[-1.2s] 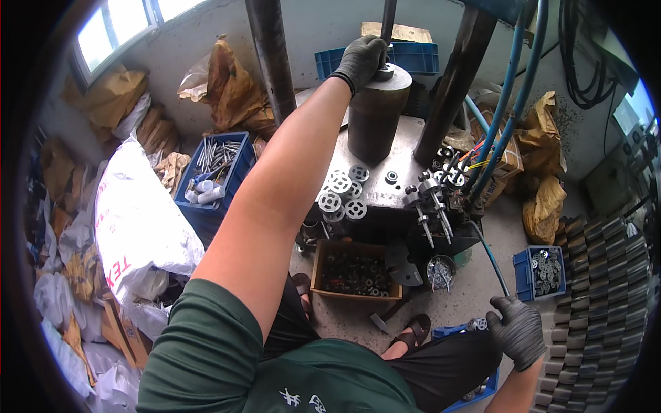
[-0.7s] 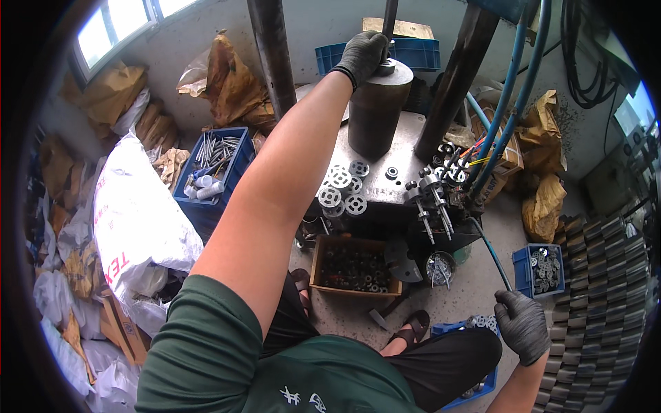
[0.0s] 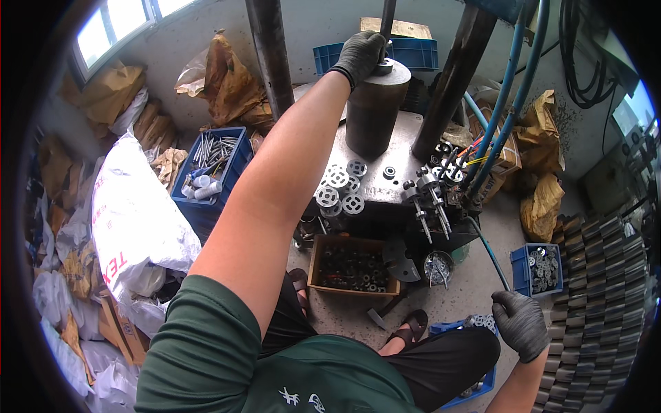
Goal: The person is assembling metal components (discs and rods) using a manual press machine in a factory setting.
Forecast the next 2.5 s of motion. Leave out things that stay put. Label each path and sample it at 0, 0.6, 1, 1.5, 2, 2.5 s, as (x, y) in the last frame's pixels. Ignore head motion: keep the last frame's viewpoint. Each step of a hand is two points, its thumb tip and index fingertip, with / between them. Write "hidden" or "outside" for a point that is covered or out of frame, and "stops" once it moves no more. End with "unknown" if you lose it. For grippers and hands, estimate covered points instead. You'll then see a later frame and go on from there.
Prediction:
metal rod and disc assembly: (383, 43) (386, 45) (385, 43) (390, 45) (386, 219) (388, 215)
blue press control lever: (494, 259) (495, 253) (527, 201) (529, 194) (523, 230) (502, 259)
left hand: (381, 39)/(386, 45) (389, 40)/(392, 43) (390, 40)/(393, 42) (400, 53)/(401, 47) (384, 202)/(391, 218) (393, 207)/(399, 221)
right hand: (499, 306)/(498, 297) (516, 287)/(515, 276) (560, 135)/(560, 135) (545, 127)/(552, 130) (558, 188)/(557, 181) (443, 282)/(447, 270)

